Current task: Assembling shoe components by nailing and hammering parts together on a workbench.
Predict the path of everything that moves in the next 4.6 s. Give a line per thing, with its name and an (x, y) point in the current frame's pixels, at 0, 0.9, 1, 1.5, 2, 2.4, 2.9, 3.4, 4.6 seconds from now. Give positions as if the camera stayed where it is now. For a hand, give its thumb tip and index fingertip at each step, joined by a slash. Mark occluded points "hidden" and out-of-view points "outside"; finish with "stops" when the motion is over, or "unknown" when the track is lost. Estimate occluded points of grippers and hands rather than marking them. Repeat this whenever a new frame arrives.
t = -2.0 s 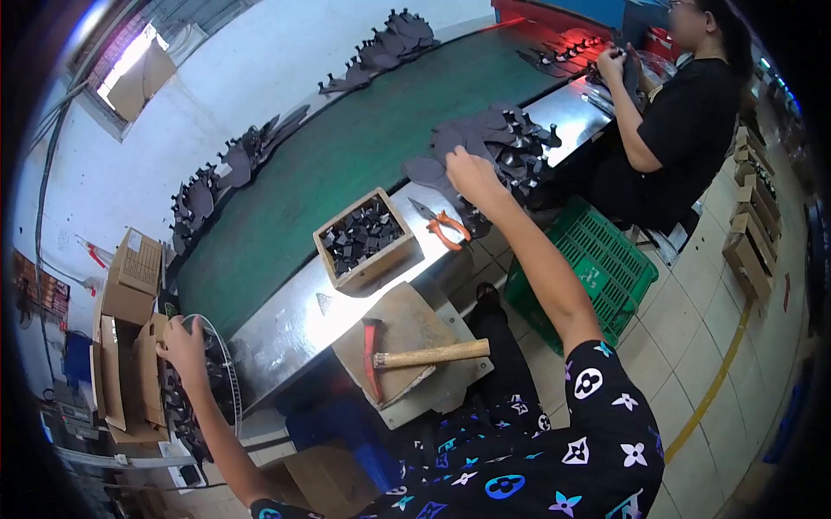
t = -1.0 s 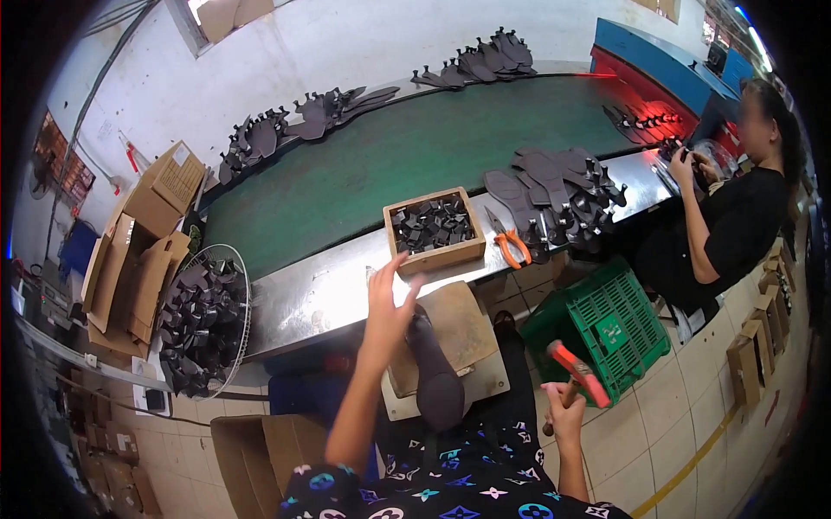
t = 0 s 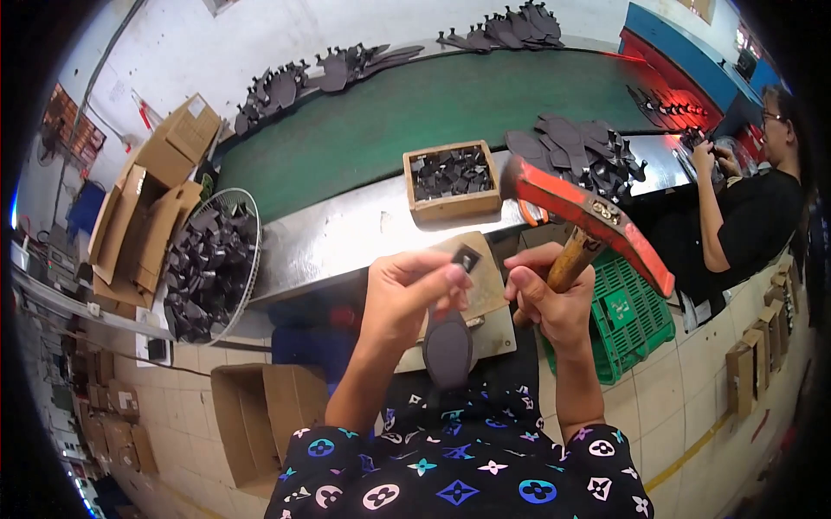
red-headed hammer with wooden handle: (575, 253) (535, 266) (529, 264) (462, 229) (457, 242) (478, 263) (530, 278) (455, 278) (460, 301)
dark heeled shoe sole: (447, 335) (447, 335) (447, 335) (450, 320) (454, 321) (452, 322) (456, 320) (458, 408) (471, 447)
small black heel tip: (465, 258) (447, 297) (446, 296) (432, 253) (436, 257) (435, 258) (435, 254) (443, 340) (478, 373)
left hand: (451, 273)/(461, 267) (444, 309)/(434, 283) (444, 307)/(433, 281) (438, 267)/(430, 253) (435, 270)/(430, 251) (434, 270)/(429, 250) (445, 280)/(429, 241) (445, 360)/(460, 365) (478, 397)/(489, 421)
right hand: (513, 271)/(508, 260) (454, 307)/(454, 293) (453, 301)/(452, 285) (438, 253)/(438, 240) (447, 263)/(446, 243) (477, 293)/(474, 260) (491, 299)/(483, 259) (473, 299)/(459, 271) (500, 371)/(465, 382)

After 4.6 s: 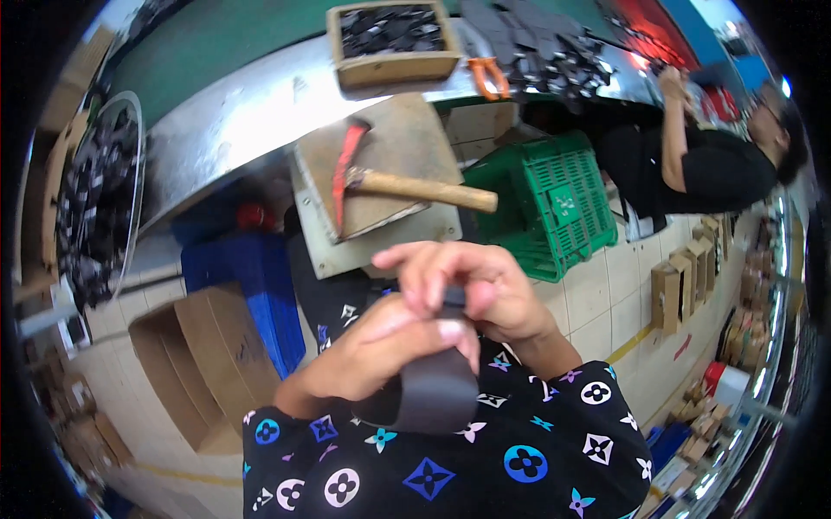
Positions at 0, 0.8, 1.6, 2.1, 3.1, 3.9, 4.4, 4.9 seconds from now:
red-headed hammer with wooden handle: (392, 186) (392, 186) (379, 188) (518, 261) (493, 131) (383, 103) (374, 120) (372, 123)
dark heeled shoe sole: (435, 379) (580, 187) (580, 187) (580, 187) hidden hidden hidden hidden
dark heeled shoe sole: hidden hidden (255, 195) (369, 190) (383, 206) (381, 207) (387, 217) (387, 215)
left hand: (454, 328)/(469, 357) (402, 180)/(375, 135) (280, 197)/(219, 159) (365, 139)/(315, 95) (403, 167)/(395, 146) (354, 137)/(346, 121) (359, 147)/(352, 131) (356, 147)/(351, 126)
right hand: (500, 299)/(431, 307) (552, 107)/(555, 100) (383, 200)/(411, 146) (497, 255)/(497, 265) (440, 143)/(416, 138) (370, 125)/(368, 111) (380, 137)/(370, 118) (371, 143)/(373, 125)

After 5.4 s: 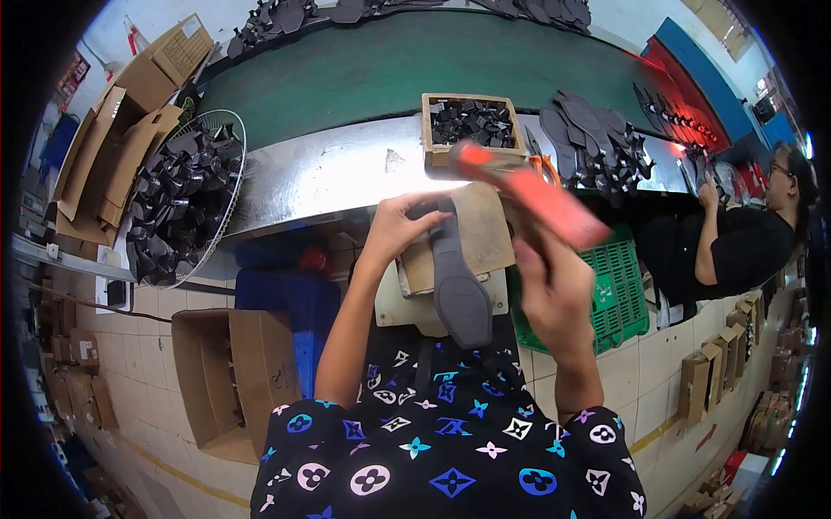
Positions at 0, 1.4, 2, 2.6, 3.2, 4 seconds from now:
red-headed hammer with wooden handle: (528, 218) (463, 250) stops
dark heeled shoe sole: (456, 275) (455, 420) (441, 447) hidden hidden hidden
small black heel tip: (444, 205) (497, 367) (498, 400) hidden hidden hidden
left hand: (443, 219)/(435, 189) (482, 391)/(497, 388) (468, 430)/(473, 423) (172, 106)/(166, 114) (178, 125)/(162, 121) (185, 67)/(158, 63)
right hand: (522, 244)/(524, 215) (503, 381)/(485, 353) (494, 411)/(480, 382) (558, 248)/(552, 238) (607, 149)/(641, 145) (660, 120)/(661, 120)

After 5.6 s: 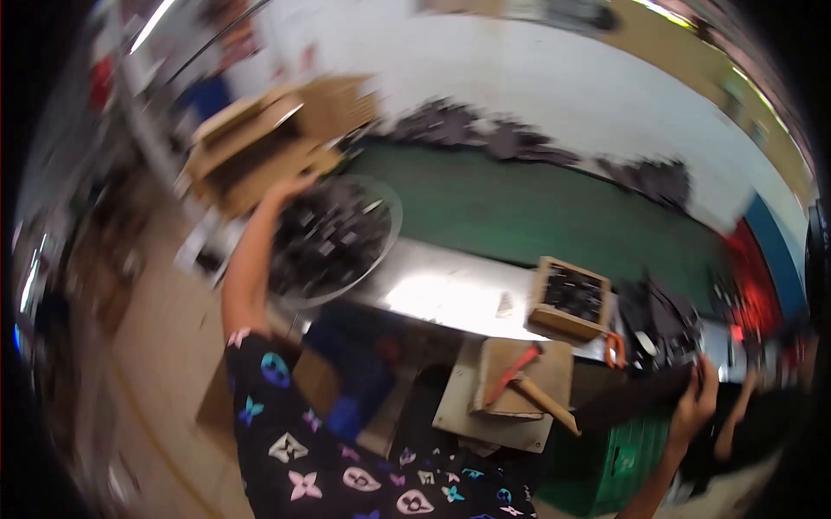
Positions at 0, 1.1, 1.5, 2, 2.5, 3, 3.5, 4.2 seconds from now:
red-headed hammer with wooden handle: (534, 392) (609, 476) (619, 450) (614, 395) (612, 385) (555, 342) (533, 355) (577, 388)
dark heeled shoe sole: (636, 396) (518, 401) (518, 401) (518, 401) (518, 401) (507, 410) (513, 419) (514, 414)
small black heel tip: hidden hidden hidden (569, 369) (553, 373) (525, 349) (524, 352) (522, 357)
left hand: (315, 174)/(312, 169) (558, 302)/(563, 296) (575, 289)/(575, 285) (556, 371)/(566, 351) (541, 380)/(541, 369) (520, 362)/(521, 349) (518, 368)/(520, 354) (520, 368)/(523, 346)
right hand: (698, 372)/(703, 356) (593, 466)/(585, 466) (606, 439)/(614, 422) (571, 388)/(579, 364) (560, 383)/(564, 369) (534, 352)/(535, 342) (527, 366)/(531, 354) (560, 403)/(568, 379)

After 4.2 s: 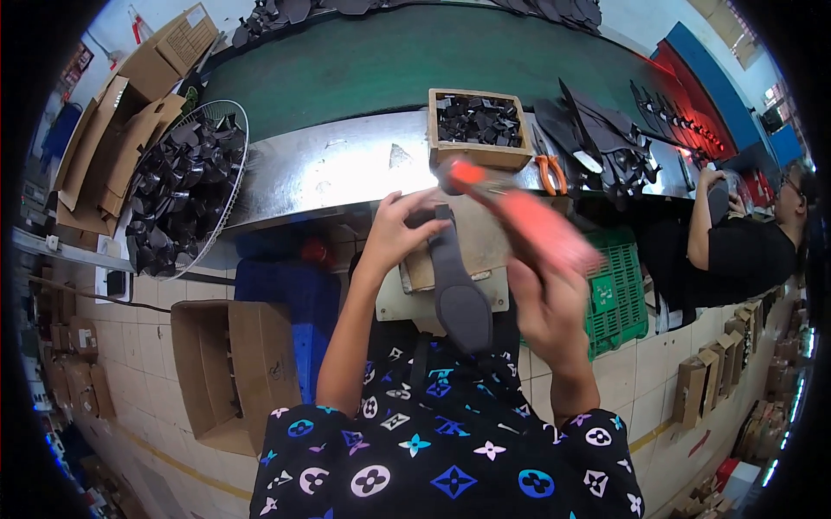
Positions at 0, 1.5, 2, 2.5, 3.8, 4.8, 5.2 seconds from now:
red-headed hammer with wooden handle: (526, 243) (471, 252) (471, 252) (471, 252) (471, 252) (468, 248) (547, 306)
dark heeled shoe sole: (457, 282) (465, 395) (472, 401) (488, 378) hidden hidden hidden
dark heeled shoe sole: hidden hidden hidden hidden hidden (424, 193) (463, 278)
small black heel tip: (443, 211) (478, 322) (479, 324) hidden hidden hidden hidden
left hand: (444, 227)/(439, 198) (475, 341)/(495, 355) (474, 344)/(491, 364) (467, 325)/(478, 315) (215, 109)/(204, 118) (395, 169)/(392, 159) (434, 254)/(418, 207)
right hand: (509, 270)/(510, 233) (494, 304)/(451, 303) (504, 305)/(460, 331) (465, 315)/(447, 302) (582, 132)/(585, 132) (469, 260)/(492, 202) (532, 317)/(541, 334)

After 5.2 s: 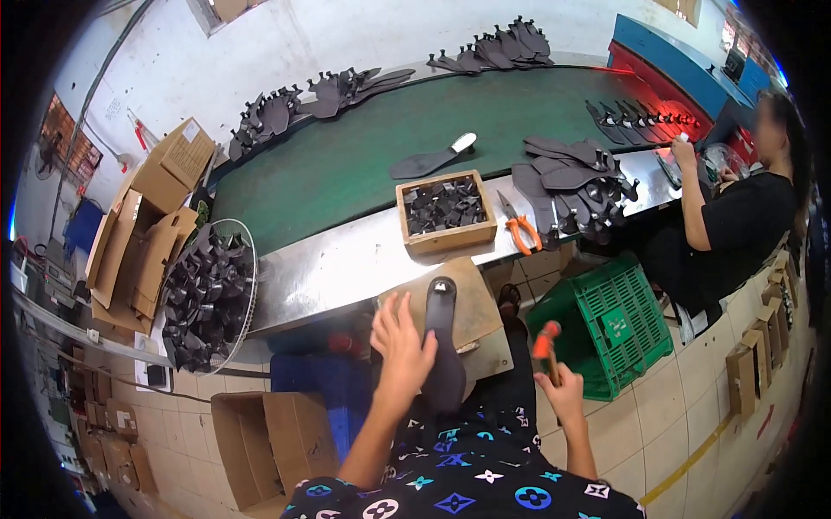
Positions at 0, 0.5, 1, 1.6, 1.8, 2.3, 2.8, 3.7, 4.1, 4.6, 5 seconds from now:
red-headed hammer with wooden handle: (551, 357) (566, 380) (568, 282) (518, 318) (519, 316) (514, 304) (468, 263) (468, 303) (464, 309) (487, 293) (452, 324)
dark heeled shoe sole: (441, 346) (441, 346) (441, 346) (441, 346) (441, 346) (441, 346) (448, 349) (459, 351) (462, 351) (460, 349) (450, 435)
small black heel tip: hidden hidden (458, 262) (464, 322) (473, 325) (467, 315) (449, 280) (444, 287) (444, 288) (444, 289) (455, 381)
left hand: (430, 334)/(405, 296) (426, 206)/(419, 206) (446, 266)/(447, 269) (444, 326)/(451, 325) (457, 331)/(459, 329) (453, 326)/(464, 333) (453, 292)/(445, 280) (443, 298)/(444, 286) (450, 308)/(418, 248) (442, 306)/(441, 291) (453, 403)/(461, 405)
right hand: (539, 370)/(554, 383) (551, 385)/(547, 406) (526, 291)/(522, 278) (465, 340)/(469, 319) (477, 340)/(480, 319) (472, 328)/(473, 311) (457, 285)/(459, 273) (473, 320)/(477, 304) (474, 328)/(481, 314) (491, 309)/(493, 288) (463, 338)/(451, 313)

